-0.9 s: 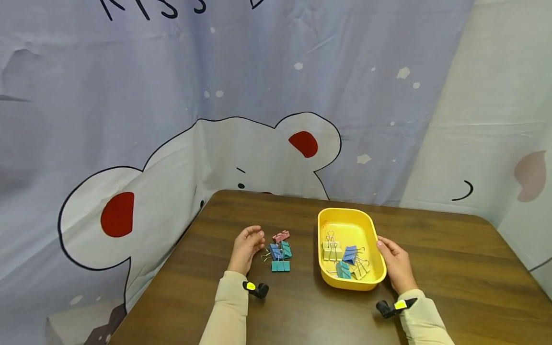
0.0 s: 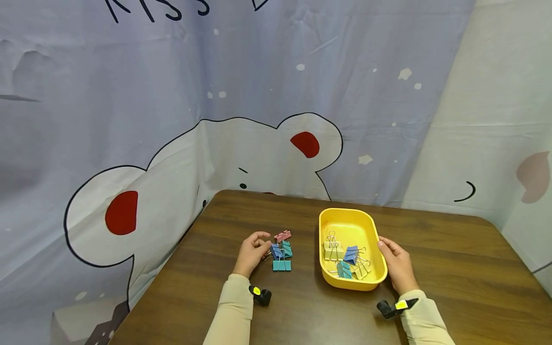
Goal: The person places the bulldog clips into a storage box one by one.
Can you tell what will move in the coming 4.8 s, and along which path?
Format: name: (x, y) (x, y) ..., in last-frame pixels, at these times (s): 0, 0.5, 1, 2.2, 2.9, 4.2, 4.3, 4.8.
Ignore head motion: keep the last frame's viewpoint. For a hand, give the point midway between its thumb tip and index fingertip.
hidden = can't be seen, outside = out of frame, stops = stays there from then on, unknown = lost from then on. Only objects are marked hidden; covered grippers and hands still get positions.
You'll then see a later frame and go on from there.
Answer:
blue bulldog clip: (277, 252) (275, 249) (272, 237) (320, 232) (350, 260) stops
left hand: (271, 238) (268, 235) (263, 227) (307, 221) (308, 216) (277, 230) (278, 231) (281, 233)

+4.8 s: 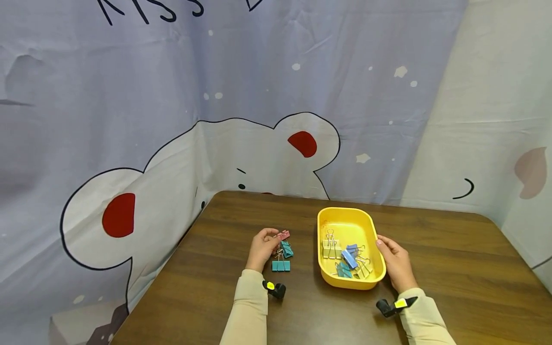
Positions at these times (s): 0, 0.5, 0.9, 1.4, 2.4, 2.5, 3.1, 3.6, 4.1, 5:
teal bulldog clip: (287, 249) (289, 243) (291, 237) (307, 230) (337, 253) (337, 254) (355, 271) stops
left hand: (280, 233) (281, 231) (283, 227) (297, 221) (338, 232) (339, 231) (326, 219) (286, 222) (281, 233) (282, 242)

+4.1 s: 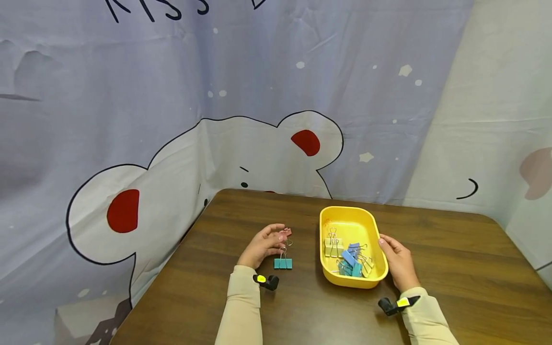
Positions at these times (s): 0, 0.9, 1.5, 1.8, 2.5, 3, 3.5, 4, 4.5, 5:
teal bulldog clip: (283, 264) (282, 262) (296, 254) (304, 243) (335, 244) (332, 260) stops
left hand: (283, 232) (285, 240) (294, 231) (297, 223) (326, 224) (326, 218) (290, 209) (278, 212) (285, 221) (290, 228)

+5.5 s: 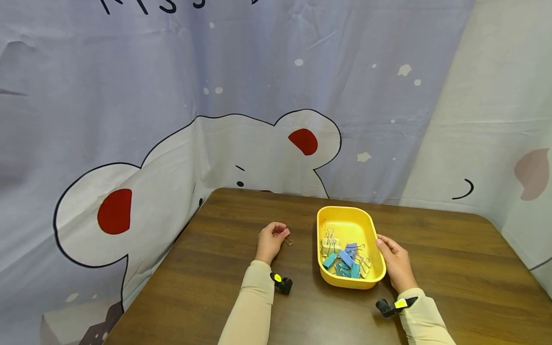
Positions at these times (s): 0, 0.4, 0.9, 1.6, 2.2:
pink bulldog clip: (279, 233) (279, 229) (272, 225) (297, 223) (330, 223)
left hand: (287, 229) (277, 223) (267, 219) (291, 215) (322, 212)

